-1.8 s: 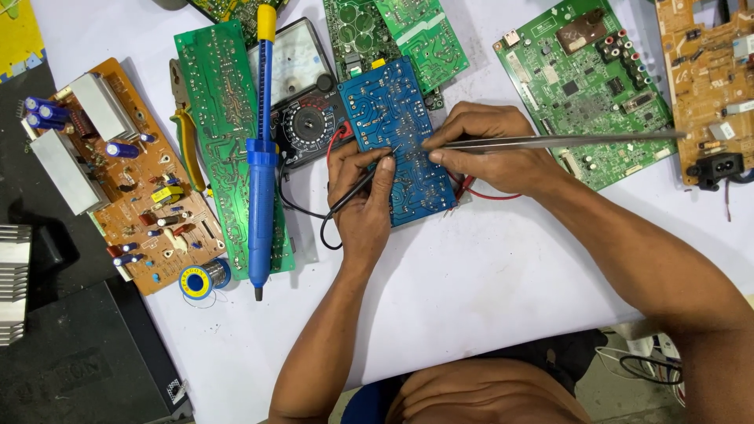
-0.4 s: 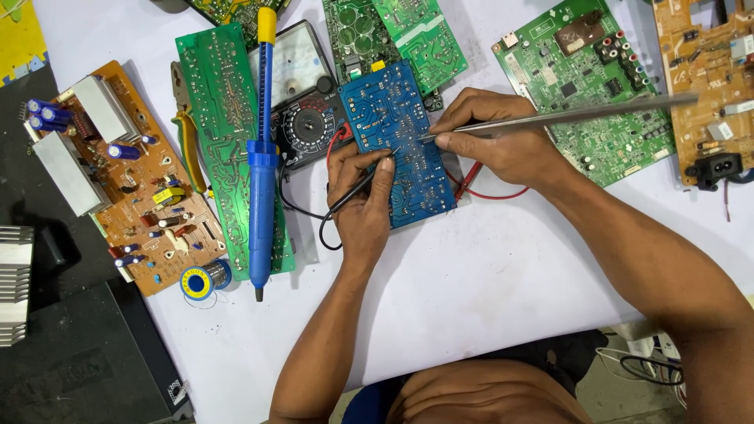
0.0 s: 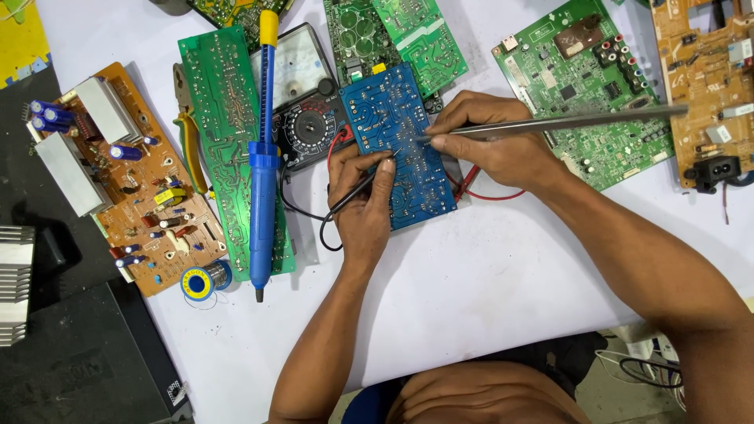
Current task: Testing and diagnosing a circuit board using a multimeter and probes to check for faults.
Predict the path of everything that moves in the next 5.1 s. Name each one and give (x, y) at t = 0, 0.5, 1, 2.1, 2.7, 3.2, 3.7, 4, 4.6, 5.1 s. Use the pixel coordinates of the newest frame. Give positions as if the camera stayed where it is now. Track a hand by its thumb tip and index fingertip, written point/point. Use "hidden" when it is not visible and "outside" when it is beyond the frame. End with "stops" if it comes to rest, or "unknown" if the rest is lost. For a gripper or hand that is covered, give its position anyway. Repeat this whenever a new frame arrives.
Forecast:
long metal tweezers: (554, 122) (539, 139) (539, 137) (512, 142) (533, 147) (508, 150) (531, 139) (534, 141) (504, 140) (510, 149)
right hand: (430, 140)/(432, 135) (423, 140)/(420, 129) (424, 144)/(419, 135) (419, 149)/(414, 139) (421, 157)/(416, 149) (417, 144)/(412, 131) (418, 150)/(414, 142) (420, 145)/(417, 136) (429, 137)/(424, 128) (423, 148)/(420, 137)

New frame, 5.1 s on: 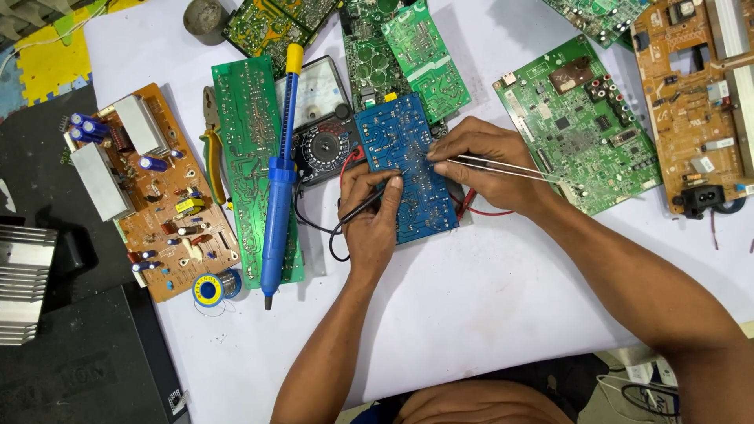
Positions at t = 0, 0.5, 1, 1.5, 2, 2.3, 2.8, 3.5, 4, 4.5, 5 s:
long metal tweezers: (512, 170) (538, 172) (532, 180) (535, 177) (526, 183) (539, 182) (525, 174) (497, 167) (520, 174) (522, 177) (517, 182)
left hand: (397, 179)/(398, 175) (397, 178)/(398, 173) (397, 179)/(398, 174) (396, 179)/(398, 175) (402, 186)/(405, 185) (402, 187)/(402, 186) (398, 180)/(395, 172) (401, 176)/(398, 169) (393, 173)/(391, 166) (383, 170)/(385, 162) (390, 172)/(390, 164)
right hand: (433, 167)/(431, 157) (436, 168)/(433, 160) (437, 162)/(433, 153) (435, 176)/(431, 167) (434, 184)/(432, 175) (434, 191)/(431, 182) (427, 177)/(424, 164) (432, 157)/(432, 141) (427, 167)/(427, 152) stops

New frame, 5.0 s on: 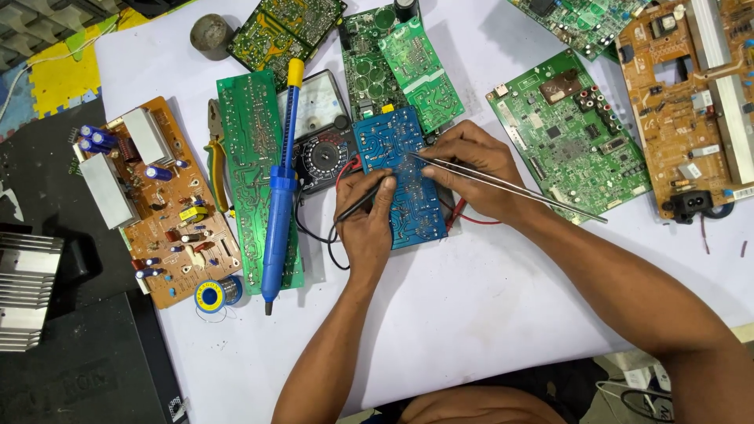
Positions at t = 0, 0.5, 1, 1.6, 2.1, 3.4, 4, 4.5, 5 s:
long metal tweezers: (510, 187) (511, 179) (511, 186) (490, 178) (521, 184) (488, 178) (524, 178) (519, 176) (524, 181)
right hand: (424, 169)/(422, 153) (423, 176)/(422, 160) (424, 173)/(422, 161) (424, 169)/(422, 156) (426, 180)/(421, 168) (431, 173)/(425, 159) (429, 186)/(424, 177) (431, 179)/(427, 170) (433, 175)/(429, 166)

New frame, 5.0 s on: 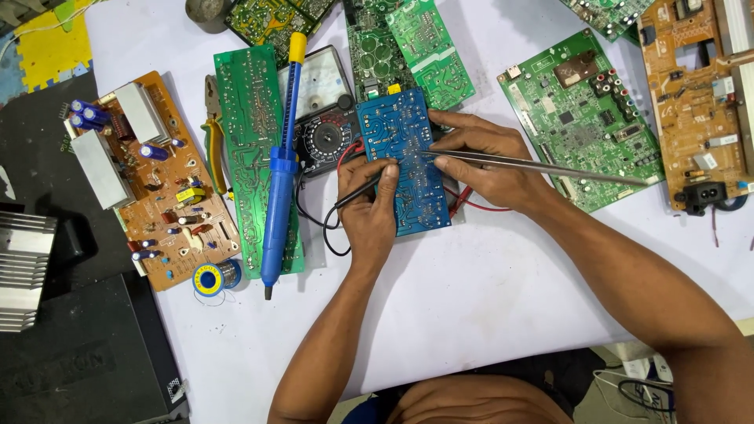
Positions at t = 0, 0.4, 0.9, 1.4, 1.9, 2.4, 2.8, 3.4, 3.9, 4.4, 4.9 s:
long metal tweezers: (533, 166) (536, 156) (526, 163) (546, 158) (541, 164) (544, 166) (535, 178) (536, 173) (538, 171) (543, 171) (495, 163)
right hand: (438, 159)/(434, 150) (441, 171)/(437, 165) (433, 162)/(429, 152) (443, 169)/(438, 164) (440, 188)/(434, 180) (441, 179)/(435, 172) (434, 177)/(434, 166) (438, 174)/(436, 165) (440, 170)/(438, 160) (438, 186)/(438, 179) (432, 161)/(430, 149)

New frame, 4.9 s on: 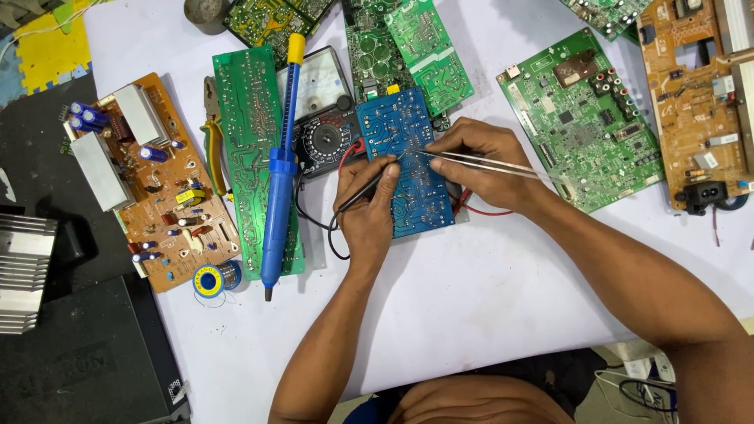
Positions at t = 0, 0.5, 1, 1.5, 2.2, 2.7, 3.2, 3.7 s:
long metal tweezers: (495, 164) (532, 170) (542, 178) (539, 185) (538, 163) (528, 165) (548, 167) (551, 169)
left hand: (393, 166)/(390, 156) (397, 168)/(393, 164) (401, 171)/(398, 166) (405, 178)/(402, 173) (403, 176)/(402, 171) (392, 165)/(392, 161) (407, 183)/(406, 179) (403, 179)/(402, 177)
right hand: (432, 162)/(430, 150) (437, 173)/(434, 163) (442, 187)/(439, 178) (443, 186)/(440, 175) (444, 156)/(441, 146) (435, 155)/(434, 145) (450, 168)/(446, 160) (452, 181)/(446, 173)

